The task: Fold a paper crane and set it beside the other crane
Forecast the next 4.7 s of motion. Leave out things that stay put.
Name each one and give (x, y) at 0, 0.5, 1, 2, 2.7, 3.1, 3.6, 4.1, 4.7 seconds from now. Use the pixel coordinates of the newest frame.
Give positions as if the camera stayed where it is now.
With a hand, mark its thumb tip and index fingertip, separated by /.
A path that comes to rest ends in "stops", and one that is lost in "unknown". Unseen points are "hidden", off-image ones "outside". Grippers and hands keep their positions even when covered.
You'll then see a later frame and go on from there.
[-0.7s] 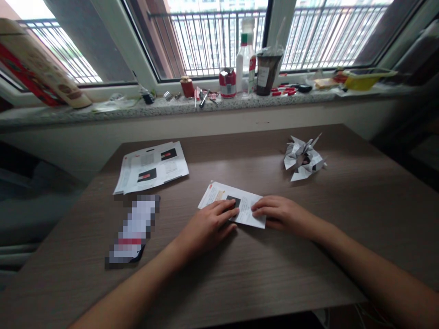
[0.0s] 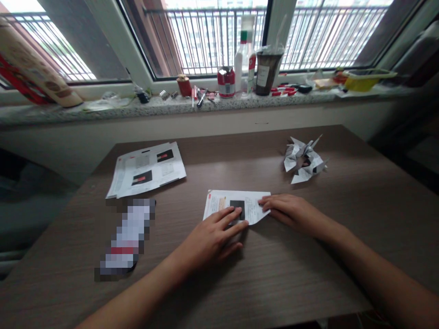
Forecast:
left hand: (239, 246)/(248, 224) (239, 242)/(245, 228) (238, 240)/(244, 228) (239, 242)/(247, 222) (238, 243)/(246, 226) (235, 245)/(247, 230) (233, 247)/(247, 230) (233, 238)/(245, 221) (233, 242)/(242, 228)
right hand: (271, 213)/(263, 212) (256, 200)/(255, 199) (250, 195)/(250, 193) (251, 201)/(247, 192) (262, 227)/(250, 208) (262, 226)/(249, 212) (257, 213)/(247, 202) (253, 207)/(249, 196) (251, 208)/(243, 198)

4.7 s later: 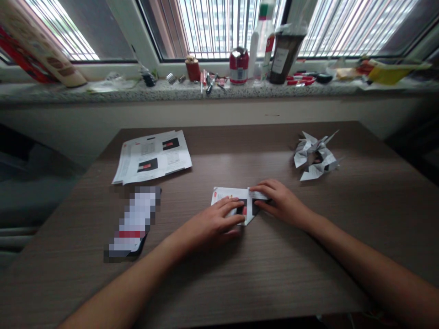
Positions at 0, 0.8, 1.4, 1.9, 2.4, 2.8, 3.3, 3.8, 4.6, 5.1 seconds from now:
right hand: (257, 202)/(249, 192) (265, 199)/(265, 201) (252, 193)/(253, 192) (252, 192)/(254, 190) (252, 192)/(254, 190) (252, 192)/(254, 191) (253, 195)/(251, 188) (259, 218)/(246, 205) stops

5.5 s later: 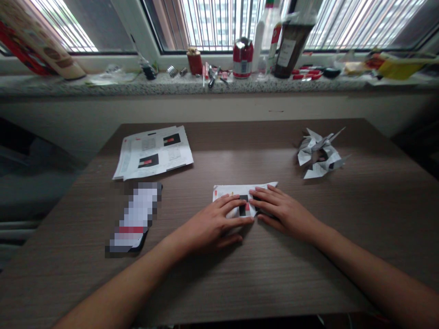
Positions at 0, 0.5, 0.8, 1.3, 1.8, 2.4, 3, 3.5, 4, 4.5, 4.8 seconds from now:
left hand: (241, 239)/(255, 220) (241, 238)/(254, 220) (240, 240)/(254, 224) (239, 240)/(254, 222) (240, 239)/(254, 220) (240, 239)/(256, 220) (249, 246)/(259, 217) stops
right hand: (261, 217)/(248, 203) (261, 217)/(249, 208) (261, 217)/(249, 208) (261, 215)/(250, 208) (261, 215)/(250, 208) (261, 216)/(251, 210) (263, 211)/(257, 207) (258, 207)/(260, 210) (264, 176)/(266, 180) (269, 172)/(265, 172) (264, 225)/(249, 202)

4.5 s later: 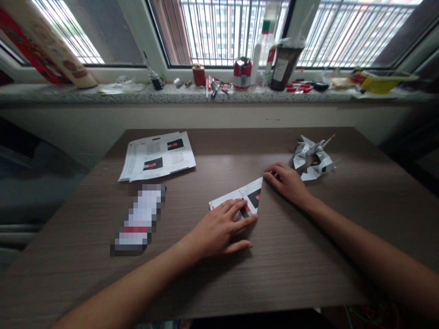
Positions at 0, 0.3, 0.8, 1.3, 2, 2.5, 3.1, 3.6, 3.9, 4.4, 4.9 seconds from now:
folded printed paper sheet: (242, 200) (241, 200) (241, 200) (239, 197) (237, 196) (236, 195) (236, 195) (237, 195) (237, 195) (237, 195) (233, 191)
left hand: (251, 247)/(257, 218) (251, 246)/(257, 218) (249, 244)/(258, 218) (246, 234)/(253, 215) (245, 236)/(253, 212) (244, 234)/(252, 212) (244, 235)/(254, 214) (242, 232)/(251, 214) (243, 234)/(253, 214) (243, 233)/(252, 213) (240, 222)/(246, 202)
right hand: (266, 175)/(264, 175) (263, 225)/(249, 202) (261, 203)/(252, 182) (262, 198)/(257, 175) (253, 213)/(241, 192) (248, 195)/(241, 175) (251, 195)/(243, 175) (254, 190)/(247, 170) (254, 187)/(248, 168) (260, 179)/(256, 160) (265, 202)/(256, 194)

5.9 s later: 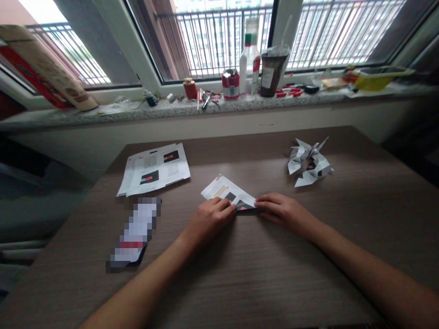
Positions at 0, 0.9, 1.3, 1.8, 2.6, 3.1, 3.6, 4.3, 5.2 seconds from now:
folded printed paper sheet: (229, 196) (237, 196) (235, 189) (240, 201) (240, 206) (240, 206) (239, 208) (240, 210) (244, 219)
left hand: (233, 213)/(235, 211) (228, 211)/(233, 208) (222, 203)/(224, 204) (223, 202)/(220, 198) (234, 225)/(241, 212) (234, 221)/(241, 214) (237, 226)/(244, 218) (239, 229)/(250, 220) (238, 215)/(240, 204)
right hand: (263, 213)/(253, 208) (262, 208)/(254, 193) (264, 199)/(262, 193) (262, 197)/(260, 194) (263, 200)/(259, 191) (266, 230)/(254, 221) (267, 226)/(255, 223) (267, 212)/(259, 207) (258, 208)/(256, 198)

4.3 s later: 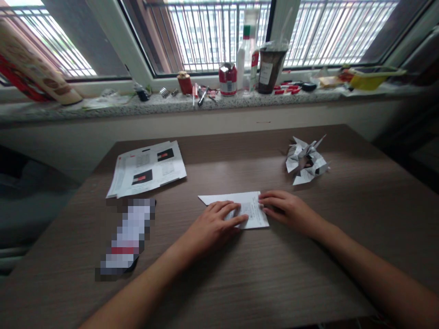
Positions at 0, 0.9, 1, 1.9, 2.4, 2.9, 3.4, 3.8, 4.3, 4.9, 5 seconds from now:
folded printed paper sheet: (239, 209) (243, 218) (243, 219) (239, 243) (239, 243) (228, 235) stops
left hand: (238, 228)/(249, 220) (237, 215)/(238, 203) (235, 210)/(236, 210) (242, 205)/(240, 210) (241, 205)/(239, 209) (229, 199)/(229, 203) stops
right hand: (267, 211)/(258, 206) (257, 207)/(255, 197) (256, 207)/(256, 203) (251, 212)/(251, 216) (250, 212)/(250, 216) (254, 217)/(245, 203) (248, 229)/(235, 209) (251, 261)/(236, 220) (263, 261)/(250, 223) (259, 270)/(240, 237) (259, 270)/(240, 236)

